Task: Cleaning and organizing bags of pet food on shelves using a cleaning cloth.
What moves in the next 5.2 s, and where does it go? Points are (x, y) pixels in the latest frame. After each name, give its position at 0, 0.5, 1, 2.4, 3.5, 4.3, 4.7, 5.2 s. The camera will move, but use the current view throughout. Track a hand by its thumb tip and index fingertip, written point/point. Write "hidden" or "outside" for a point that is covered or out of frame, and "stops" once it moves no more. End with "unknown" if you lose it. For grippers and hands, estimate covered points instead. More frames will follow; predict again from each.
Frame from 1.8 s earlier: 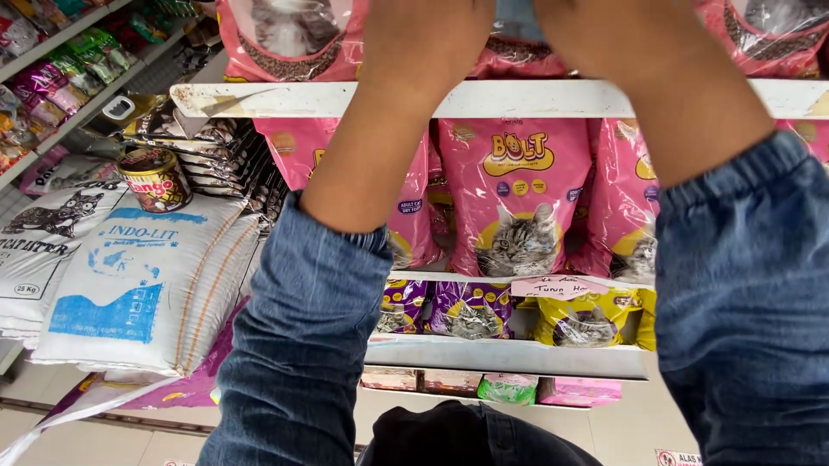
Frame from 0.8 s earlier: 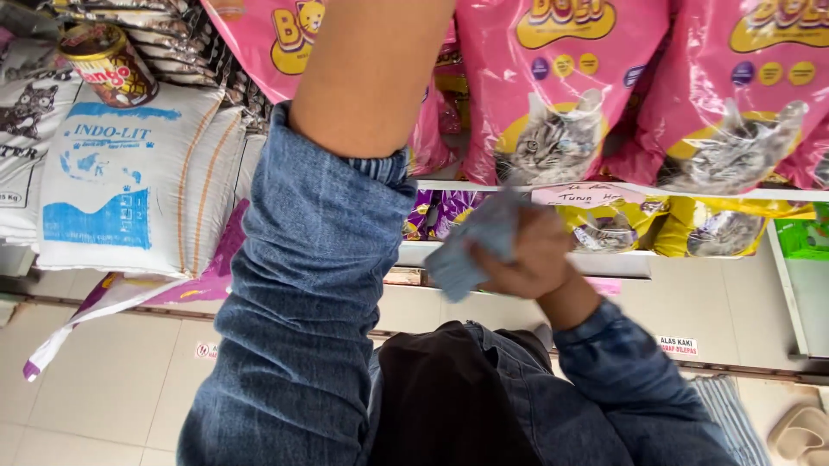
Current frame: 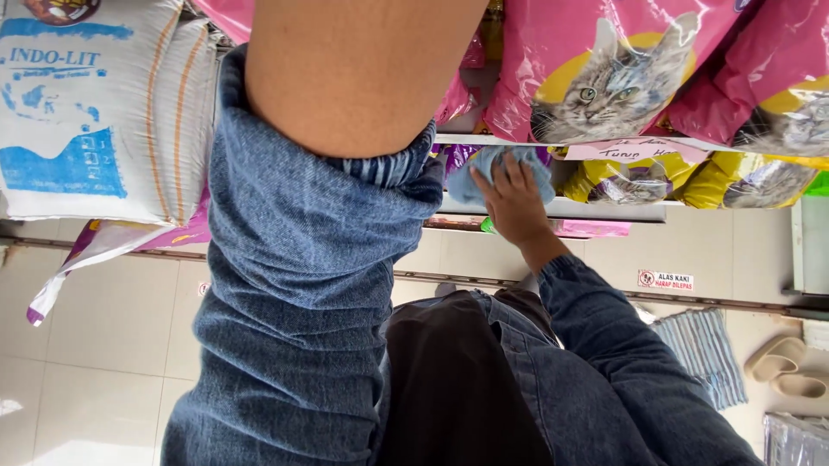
blue cleaning cloth: (499, 175) (510, 210) (530, 226) (559, 175) (447, 159) (449, 161) (449, 161) (499, 242)
right hand: (487, 196)/(473, 168) (516, 228)/(496, 212) (546, 245)/(530, 226) (553, 199)/(564, 167) (439, 179)/(440, 146) (461, 142)/(464, 120) (448, 172)/(450, 148) (512, 259)/(500, 243)

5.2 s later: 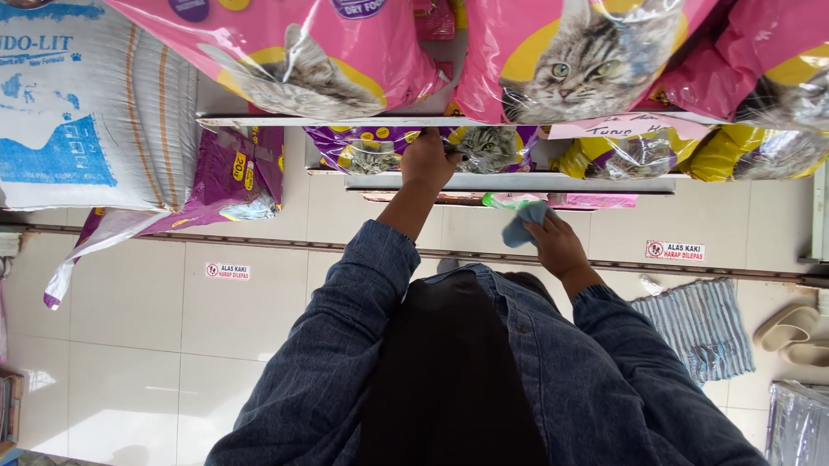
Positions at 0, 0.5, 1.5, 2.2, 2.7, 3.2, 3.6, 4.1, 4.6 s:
blue cleaning cloth: (525, 223) (604, 299) (582, 296) (503, 310) (524, 203) (487, 195) (486, 191) (511, 188) (418, 189)
left hand: (461, 158)/(433, 131) (449, 158)/(415, 130) (423, 321)/(409, 304) (360, 308)/(350, 296) (422, 242)/(407, 218) (426, 214)/(422, 206) (423, 206)/(421, 204) (425, 219)/(424, 214) (419, 226)/(419, 221)
right hand: (538, 240)/(525, 224) (611, 307)/(606, 290) (593, 299)/(583, 280) (516, 316)/(511, 298) (526, 217)/(529, 201) (489, 201)/(497, 195) (490, 195)/(498, 192) (504, 194)/(516, 194) (424, 200)/(429, 195)

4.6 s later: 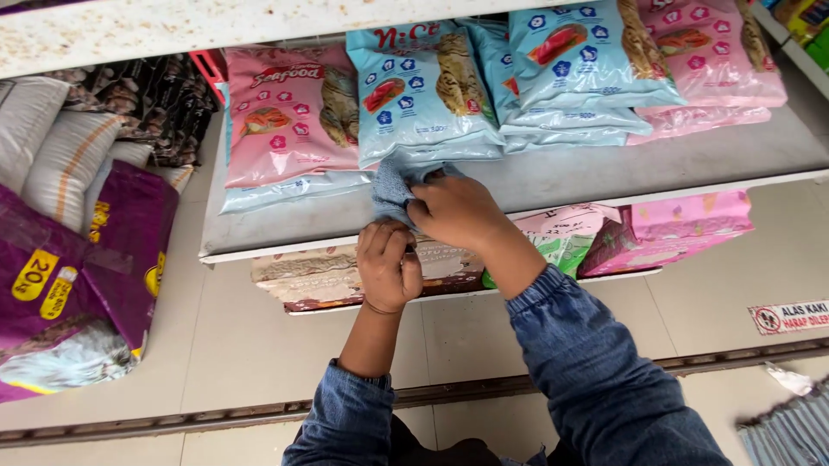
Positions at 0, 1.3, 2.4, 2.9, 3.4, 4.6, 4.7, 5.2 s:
blue cleaning cloth: (402, 188) (612, 153) (282, 211) (431, 180) (410, 116) (464, 236) (457, 239) (477, 270)
light blue Nice tuna cat food bag: (420, 91) (420, 91) (420, 91) (420, 91) (420, 91) (446, 163) (448, 161) (445, 177)
left hand: (414, 252)/(412, 241) (419, 238)/(408, 229) (326, 227)/(319, 205) (406, 220)/(389, 184) (384, 140)/(365, 114) (404, 235)/(390, 214) (402, 240)/(391, 215) (434, 269)/(404, 216)
right hand: (416, 204)/(425, 203) (607, 155)/(631, 167) (308, 250)/(307, 234) (437, 194)/(455, 186) (433, 162)/(424, 87) (486, 239)/(477, 207) (485, 238)/(476, 207) (506, 289)/(490, 247)

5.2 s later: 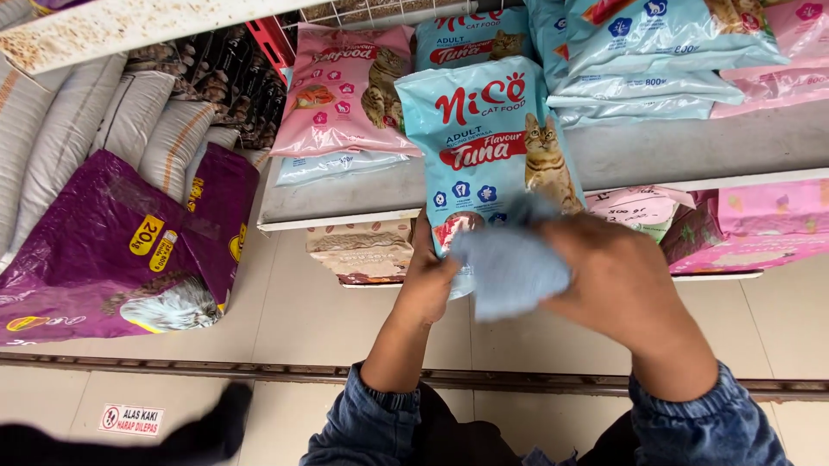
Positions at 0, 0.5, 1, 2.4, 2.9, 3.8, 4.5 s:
blue cleaning cloth: (510, 263) (432, 143) (451, 202) (652, 198) (633, 195) (611, 202) (604, 235)
light blue Nice tuna cat food bag: (487, 162) (494, 166) (491, 165) (554, 171) (574, 182) stops
left hand: (468, 254)/(445, 197) (481, 257)/(447, 197) (484, 260)/(461, 210) (507, 252)/(493, 210) (525, 267)/(505, 211) (525, 263)/(505, 212) (516, 255)/(508, 214)
right hand: (539, 287)/(528, 240) (425, 179)/(416, 123) (458, 234)/(450, 189) (625, 241)/(657, 197) (606, 222)/(637, 170) (585, 242)/(617, 196) (573, 262)/(573, 218)

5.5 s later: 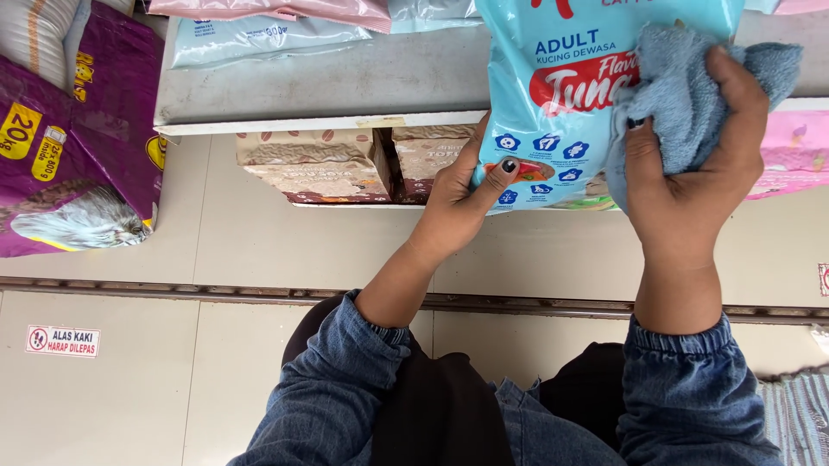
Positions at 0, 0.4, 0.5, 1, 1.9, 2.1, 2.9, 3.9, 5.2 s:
blue cleaning cloth: (693, 104) (678, 159) (702, 195) (476, 375) (600, 173) (737, 163) (543, 178) (591, 102) (556, 77)
light blue Nice tuna cat food bag: (596, 71) (594, 85) (618, 96) (509, 188) (503, 110) (596, 93) (610, 50) (606, 43) (612, 18)
left hand: (512, 167)/(500, 109) (498, 166)/(454, 110) (506, 187)/(445, 135) (527, 252)/(510, 177) (428, 157)/(488, 132) (418, 149)/(492, 139) (478, 175)/(482, 155) (491, 168)/(493, 153) (509, 176)/(499, 131)
right hand: (648, 125)/(715, 71) (640, 174)/(684, 157) (652, 202)/(708, 192) (534, 399)/(517, 345) (560, 187)/(622, 156) (645, 158)/(729, 130) (488, 198)/(500, 127) (537, 157)/(584, 101) (514, 95)/(522, 67)

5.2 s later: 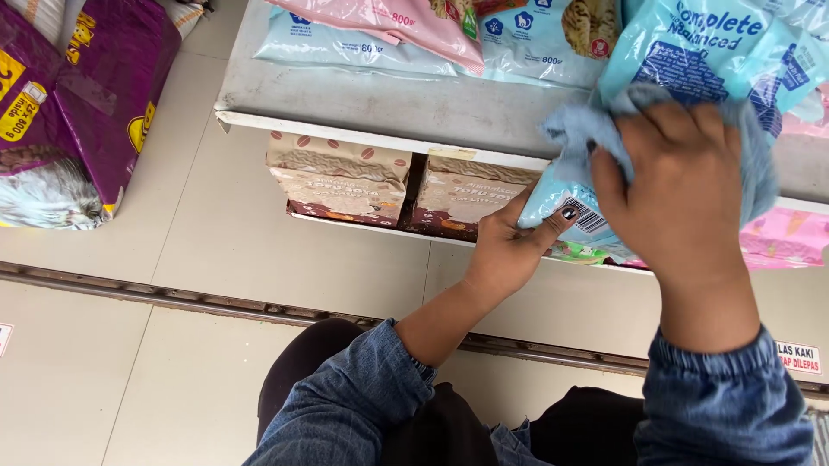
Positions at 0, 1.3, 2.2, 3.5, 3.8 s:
blue cleaning cloth: (648, 145) (797, 187) (755, 198) (721, 198) (704, 225)
light blue Nice tuna cat food bag: (680, 110) (689, 124) (639, 121) (586, 115) (603, 123)
left hand: (564, 220)/(556, 180) (545, 212)/(536, 178) (554, 241)/(528, 188) (512, 205)/(507, 199) (499, 196)/(491, 169)
right hand: (605, 152)/(619, 131) (773, 192)/outside (695, 232)/(727, 169) (703, 220)/(697, 179) (645, 262)/(657, 235)

